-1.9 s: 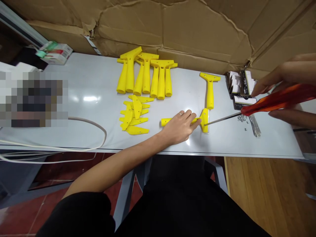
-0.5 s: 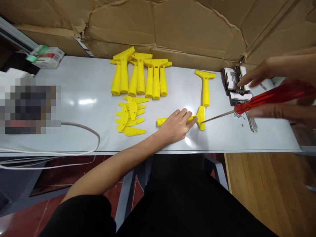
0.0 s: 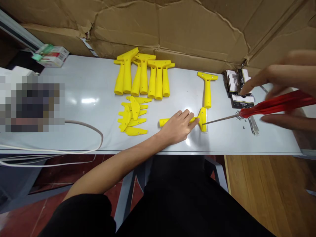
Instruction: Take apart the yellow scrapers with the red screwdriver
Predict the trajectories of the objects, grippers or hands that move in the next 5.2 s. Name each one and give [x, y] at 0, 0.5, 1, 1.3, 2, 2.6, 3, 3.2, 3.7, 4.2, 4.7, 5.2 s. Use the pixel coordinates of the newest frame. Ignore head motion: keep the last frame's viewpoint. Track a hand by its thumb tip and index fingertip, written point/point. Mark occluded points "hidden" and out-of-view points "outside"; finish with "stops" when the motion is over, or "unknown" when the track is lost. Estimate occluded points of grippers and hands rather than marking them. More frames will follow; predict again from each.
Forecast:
large red screwdriver: hidden hidden [222, 110] [232, 109] stops
yellow scraper body: [187, 121] [187, 121] [182, 117] [182, 116] [180, 114] [181, 113] [176, 108] [174, 108] [180, 110] [185, 121] [182, 124] [182, 124]
metal scraper blade: [207, 120] [207, 120] [205, 116] [205, 113] [200, 113] [202, 112] [206, 110] [201, 114] [195, 118] hidden hidden hidden
yellow scraper clamp plate: [203, 119] [203, 119] [200, 116] [201, 113] [199, 111] [200, 110] [195, 102] [193, 102] [193, 101] [194, 107] [192, 110] [193, 110]
small screw: hidden hidden hidden [199, 107] [197, 106] [198, 104] [191, 96] [189, 96] [186, 101] hidden hidden hidden
small screw: hidden hidden [198, 123] [198, 122] [196, 119] [197, 118] [193, 111] [191, 110] hidden hidden hidden hidden
left hand: [189, 124]/[197, 119] [186, 122]/[194, 118] [177, 120]/[193, 113] [176, 119]/[196, 109] [174, 117]/[195, 107] [175, 116]/[195, 107] [170, 111]/[188, 100] [172, 111]/[187, 100] [170, 113]/[185, 101] [176, 121]/[190, 112] [175, 125]/[188, 116] [175, 127]/[192, 113]

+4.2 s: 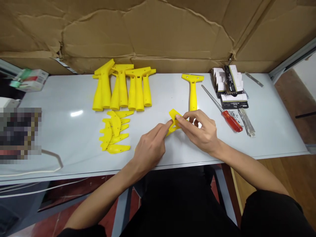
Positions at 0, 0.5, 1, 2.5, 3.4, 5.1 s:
yellow scraper body: [168, 132] [168, 134] [168, 135] [165, 134] [159, 132] [143, 125]
yellow scraper clamp plate: [175, 117] [177, 119] [177, 118] [174, 118] [178, 122] [174, 124]
left hand: [159, 134]/[173, 122] [161, 136]/[174, 124] [161, 139]/[177, 121] [163, 136]/[172, 118] [158, 132]/[170, 125] [164, 122]/[172, 120]
right hand: [182, 124]/[176, 117] [180, 121]/[180, 120] [181, 121]/[176, 114] [175, 124]/[175, 119] [186, 127]/[178, 127] [255, 83]/[260, 79]

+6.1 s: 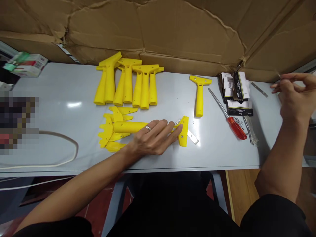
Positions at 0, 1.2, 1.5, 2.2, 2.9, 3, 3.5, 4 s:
yellow scraper body: [147, 128] [152, 130] [152, 130] [151, 128] [147, 120] [147, 120] [144, 121] [147, 123]
yellow scraper clamp plate: [184, 131] [183, 130] [183, 130] [182, 129] [178, 114] [179, 114] [176, 114] [179, 116]
small clear-handled screwdriver: [281, 78] [191, 132] [197, 129] [210, 121] [217, 123] stops
small screw: [182, 136] [182, 135] [183, 135] [182, 134] [177, 122] [177, 124] [176, 122] [188, 121]
left hand: [178, 133]/[179, 130] [179, 132]/[177, 129] [179, 131]/[178, 127] [177, 129]/[179, 124] [163, 118]/[178, 112] [165, 119]/[179, 113] [167, 118]/[176, 113] [168, 120]/[177, 114]
right hand: [274, 82]/[274, 78] [194, 134]/[190, 131] [193, 131]/[198, 128] [203, 121]/[204, 121] [191, 128]/[187, 124] [182, 126]/[180, 123] [184, 125]/[184, 121] [191, 121]/[190, 121]

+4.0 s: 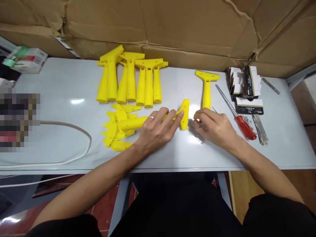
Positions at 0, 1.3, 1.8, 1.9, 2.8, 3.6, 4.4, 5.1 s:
yellow scraper body: [152, 121] [161, 125] [158, 124] [159, 125] [163, 123] [62, 98] hidden [167, 145]
yellow scraper clamp plate: [185, 115] [197, 117] [200, 120] [200, 119] [204, 119] [121, 110] hidden [131, 110]
small clear-handled screwdriver: [218, 114] [218, 114] [218, 114] [218, 114] [218, 114] [218, 114] [227, 125] [203, 143]
small screw: [195, 120] hidden hidden hidden hidden [187, 119] stops
left hand: [174, 118]/[183, 112] [181, 126]/[189, 125] [176, 124]/[188, 122] [176, 125]/[190, 125] [174, 123]/[189, 125] [60, 83]/[51, 74] unknown
right hand: [198, 119]/[196, 119] [187, 129]/[193, 114] [188, 129]/[191, 129] [188, 129]/[191, 129] [188, 128]/[197, 129] [134, 123]/[128, 119] [235, 120]/[233, 119] [206, 149]/[201, 142]

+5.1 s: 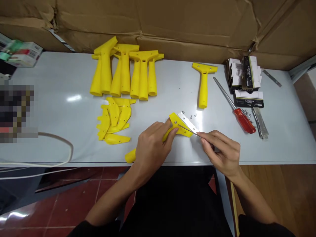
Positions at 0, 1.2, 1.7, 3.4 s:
yellow scraper body: [162, 138] [164, 141] [160, 141] [107, 69]
small clear-handled screwdriver: [197, 134] [186, 132] [207, 138] [218, 117]
left hand: [175, 127]/[173, 129] [177, 129]/[178, 135] [175, 129]/[174, 129] [137, 46]/[117, 51]
right hand: [203, 142]/[197, 135] [193, 141]/[189, 142] [206, 144]/[201, 134] [217, 127]/[214, 122]

